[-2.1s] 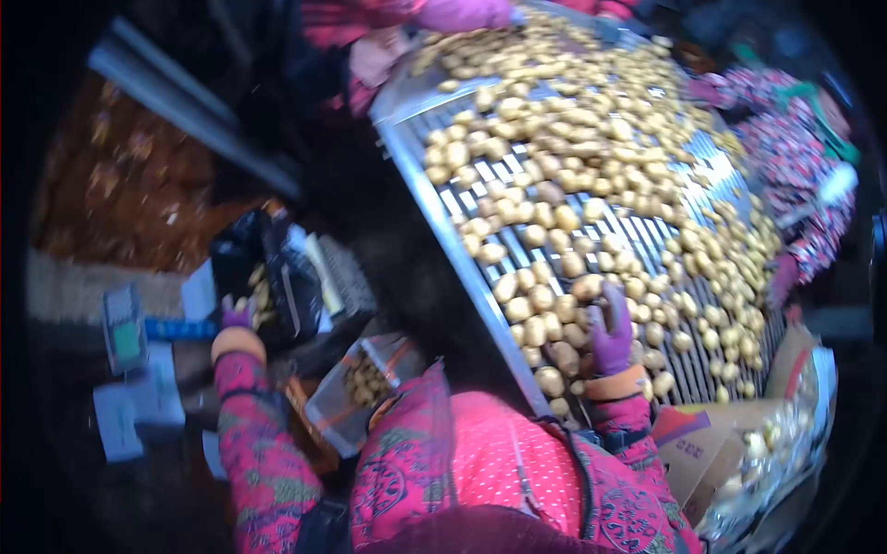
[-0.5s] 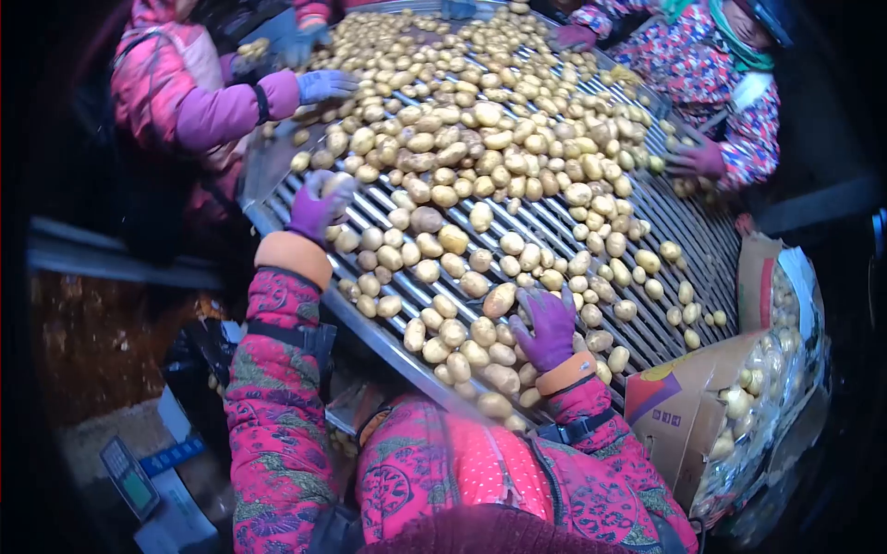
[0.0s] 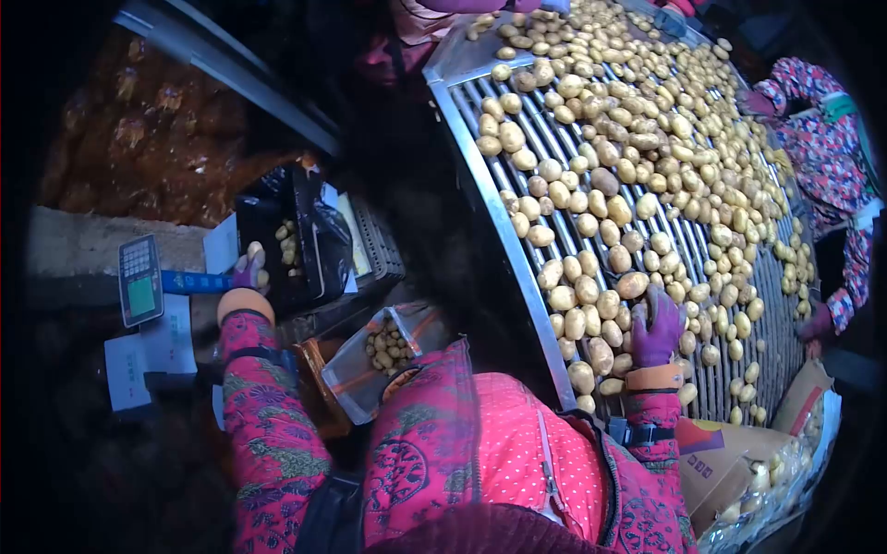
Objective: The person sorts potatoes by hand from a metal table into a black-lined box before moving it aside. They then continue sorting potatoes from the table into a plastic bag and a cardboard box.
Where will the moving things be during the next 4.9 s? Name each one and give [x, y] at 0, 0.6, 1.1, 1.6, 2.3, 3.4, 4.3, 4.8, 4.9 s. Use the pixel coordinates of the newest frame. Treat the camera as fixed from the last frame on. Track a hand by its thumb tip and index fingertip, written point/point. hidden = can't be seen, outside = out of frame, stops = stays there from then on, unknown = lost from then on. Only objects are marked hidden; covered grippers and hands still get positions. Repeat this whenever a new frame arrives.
large oval pale potato: hidden hidden [551, 148] [605, 279] [581, 286] [561, 351] [440, 342] [531, 335] [509, 337]
round yellow potato: hidden hidden hidden hidden hidden [599, 337] [466, 314] [559, 294] hidden
small round yellow potato: hidden hidden hidden hidden hidden [577, 317] [637, 310] [640, 298] [640, 298]
left hand: [257, 249]/[251, 251] [503, 147]/[515, 128] [555, 150]/[559, 140] [607, 243]/[619, 263] [590, 252]/[604, 245] [567, 293]/[606, 314] [420, 304]/[469, 288] [545, 305]/[567, 280] [528, 326]/[543, 287]
right hand: [637, 309]/[651, 288] [640, 317]/[656, 295] [700, 211]/[713, 193] [675, 213]/[682, 198] [658, 239]/[657, 227] [639, 346]/[632, 311] [634, 308]/[648, 289] [631, 295]/[645, 281] [633, 296]/[645, 280]

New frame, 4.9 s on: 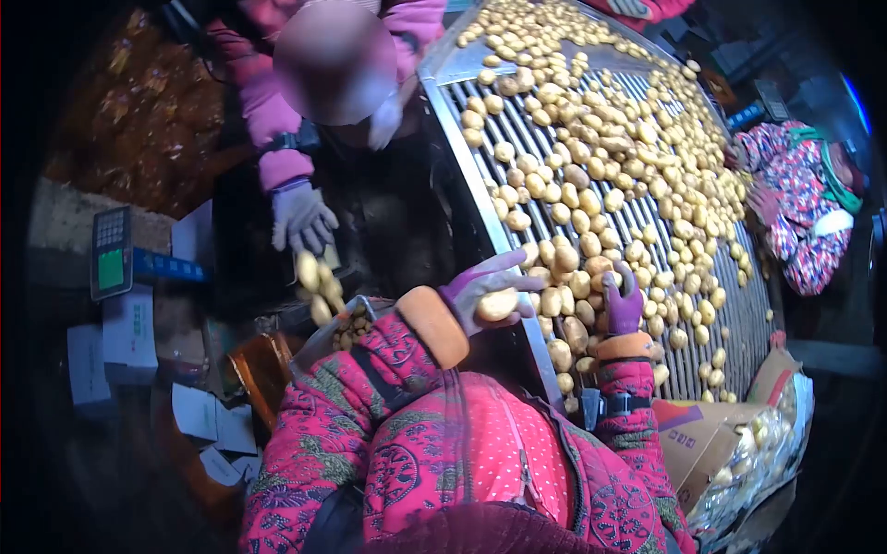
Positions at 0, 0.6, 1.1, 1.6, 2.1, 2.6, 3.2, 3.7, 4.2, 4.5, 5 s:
large oval pale potato: [496, 303] [250, 249] hidden hidden hidden hidden hidden hidden hidden hidden hidden
brownish potato: hidden hidden hidden hidden hidden hidden [591, 107] [325, 337] hidden hidden hidden
left hand: [517, 288]/[526, 258] [231, 238]/[233, 226] [307, 194]/[312, 179] [589, 251]/[605, 235] [560, 153]/[570, 148] [577, 110]/[587, 102] [593, 120]/[602, 100] [319, 340]/[323, 324] [531, 277]/[552, 258] [565, 272]/[592, 258] [542, 225]/[561, 212]
right hand: [605, 277]/[615, 264] [609, 277]/[617, 263] [541, 303]/[532, 265] [593, 319]/[615, 295] [597, 318]/[614, 295] [599, 312]/[616, 288] [602, 311]/[618, 286] [593, 312]/[610, 285] [618, 398]/[646, 382] [627, 405]/[651, 389] [602, 362]/[609, 344]

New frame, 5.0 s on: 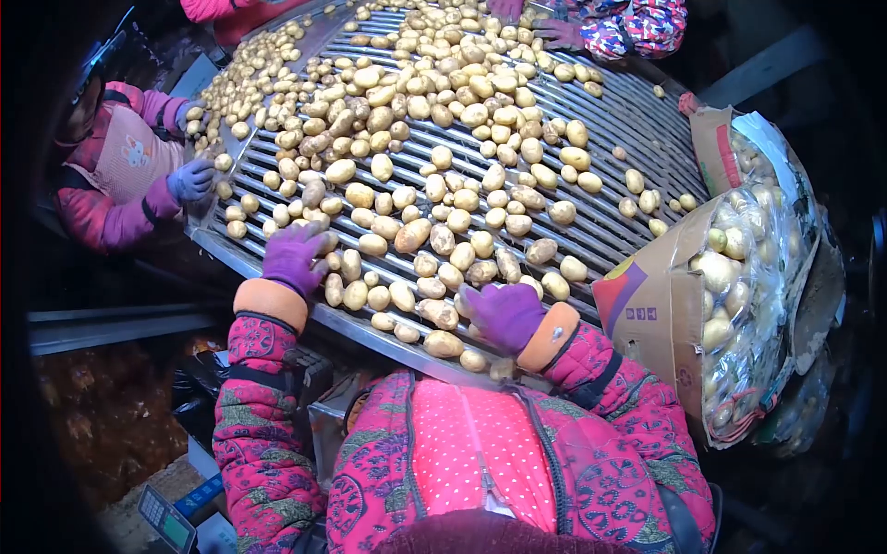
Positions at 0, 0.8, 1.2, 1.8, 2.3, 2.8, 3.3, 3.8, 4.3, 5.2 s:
oval yellow potato: hidden hidden [356, 234] [373, 296] [356, 371] [235, 453] hidden hidden hidden hidden
blotchy tan potato: hidden [554, 306] [528, 308] [452, 285] [371, 341] [245, 454] hidden hidden hidden hidden
long orange-tan potato: [412, 235] [412, 235] [412, 235] [412, 235] [412, 235] [412, 235] [402, 254] [389, 279] [356, 357] [237, 453]
blemished tan potato: hidden hidden hidden hidden hidden hidden hidden hidden [410, 330] [236, 445]
left hand: [326, 266]/[331, 240] [364, 269]/[377, 231] [361, 252]/[358, 218] [359, 268]/[384, 250] [349, 344]/[368, 314] [222, 413]/[213, 398] [422, 246]/[425, 214] [366, 265]/[393, 246] [329, 337]/[372, 323] [235, 478]/[236, 466]
right hand: [479, 321]/[473, 299] [557, 312]/[548, 285] [531, 320]/[521, 286] [445, 318]/[452, 257] [408, 369]/[391, 310] [523, 291]/[529, 258] [564, 331]/[579, 295] [537, 270]/[548, 244] [424, 350]/[388, 307] [524, 366]/[525, 315]

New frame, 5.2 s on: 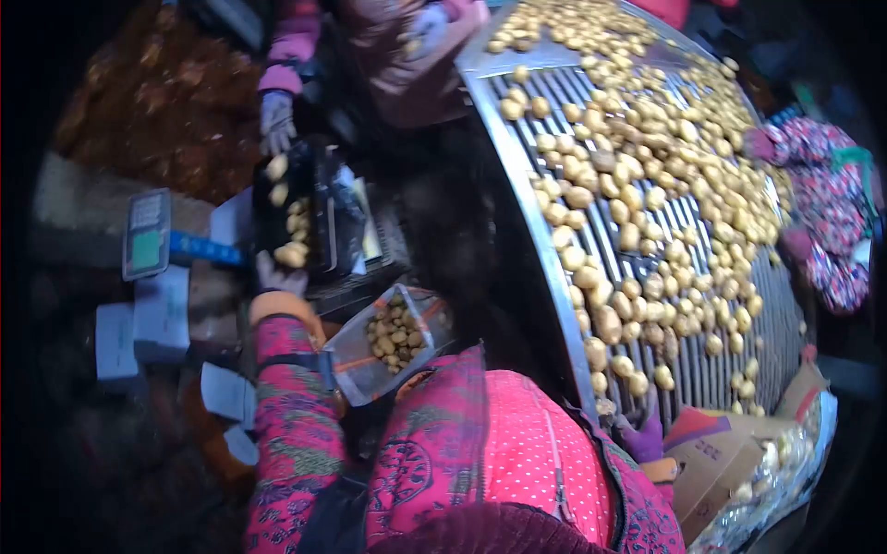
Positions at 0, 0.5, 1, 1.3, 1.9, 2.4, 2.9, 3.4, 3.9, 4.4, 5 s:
oblong tan potato: hidden hidden hidden [584, 255] [553, 286] [515, 265] [365, 276] [284, 373] hidden hidden hidden
oval golden potato: [595, 353] [595, 353] [595, 353] [612, 341] [627, 326] [538, 278] [395, 277] [290, 374] hidden hidden hidden
left hand: [263, 273]/[274, 265] [549, 281]/[566, 264] [586, 270]/[603, 263] [591, 240]/[594, 232] [555, 253]/[580, 274] [492, 228]/[547, 246] [340, 258]/[382, 247] [264, 363]/[271, 360] [592, 318]/[621, 297] [572, 218]/[594, 205] [644, 331]/[656, 329]
right hand: [617, 420]/[645, 387] [665, 344]/[684, 323] [609, 393]/[610, 383] [620, 360]/[624, 344] [653, 324]/[639, 300] [618, 385]/[642, 345] [583, 305]/[604, 269] [588, 302]/[604, 270] [672, 359]/[700, 351] [676, 362]/[693, 351] [693, 354]/[694, 329]

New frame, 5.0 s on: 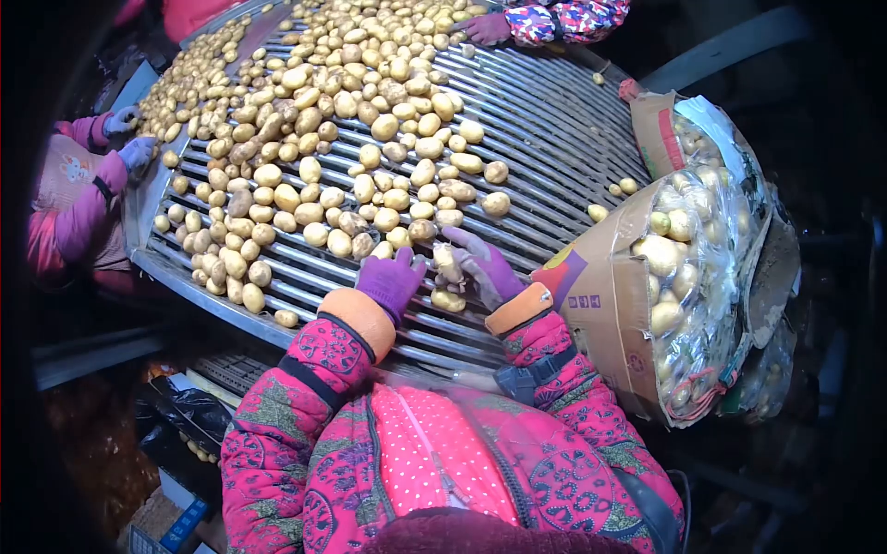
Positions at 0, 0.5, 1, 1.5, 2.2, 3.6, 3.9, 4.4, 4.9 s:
cracked brown potato: [393, 294] [383, 309] [312, 347] [325, 365] [330, 385] [336, 316] [292, 315] [246, 368] hidden
scabby tan potato: [446, 260] [393, 298] [324, 324] [332, 336] [324, 350] hidden hidden hidden hidden
small yellow potato: hidden hidden hidden hidden hidden hidden hidden [377, 214] [307, 324]
left hand: [404, 282]/[416, 264] [391, 309]/[414, 282] [285, 313]/[326, 295] [308, 332]/[331, 305] [304, 342]/[346, 325] [327, 279]/[346, 268] [257, 283]/[298, 276] [237, 376]/[235, 329] [263, 434]/[253, 404]
right hand: [457, 258]/[446, 227] [392, 321]/[384, 284] [345, 244]/[330, 221] [391, 261]/[376, 242] [331, 369]/[303, 321] [373, 266]/[370, 223] [373, 204]/[376, 188] [374, 222]/[375, 197] [319, 334]/[293, 302]

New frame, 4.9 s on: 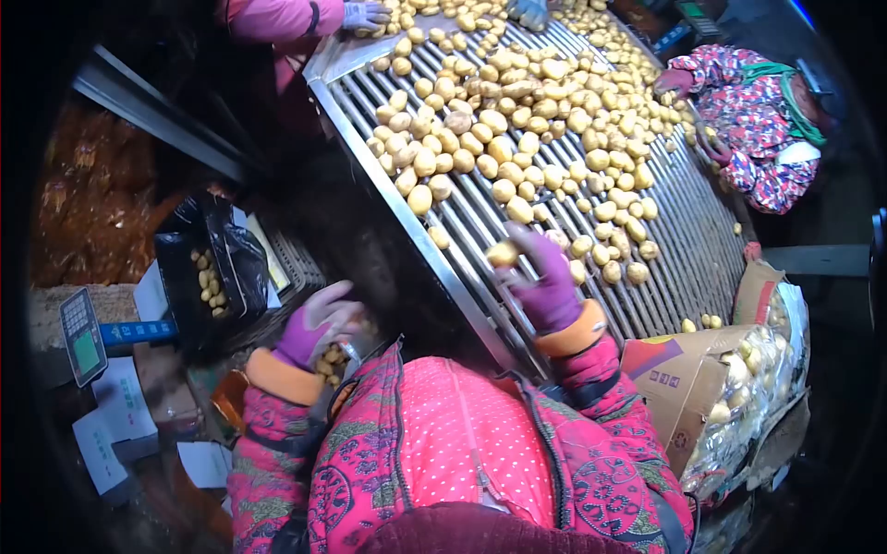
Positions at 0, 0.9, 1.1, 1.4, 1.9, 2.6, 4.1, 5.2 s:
round tan potato: hidden hidden hidden hidden [621, 213] [527, 241] hidden hidden
left hand: [344, 316]/[343, 285] [300, 305]/[301, 279] [366, 253]/[379, 215] [478, 263]/[499, 232] [514, 266]/[536, 239] [525, 270]/[545, 218] [485, 218]/[504, 195] [250, 314]/[243, 291]
right hand: [499, 269]/[511, 230] [518, 266]/[528, 240] [568, 239]/[580, 222] [588, 254]/[623, 240] [612, 219]/[627, 209] [555, 235]/[530, 219] [592, 263]/[621, 246] [584, 256]/[608, 234]

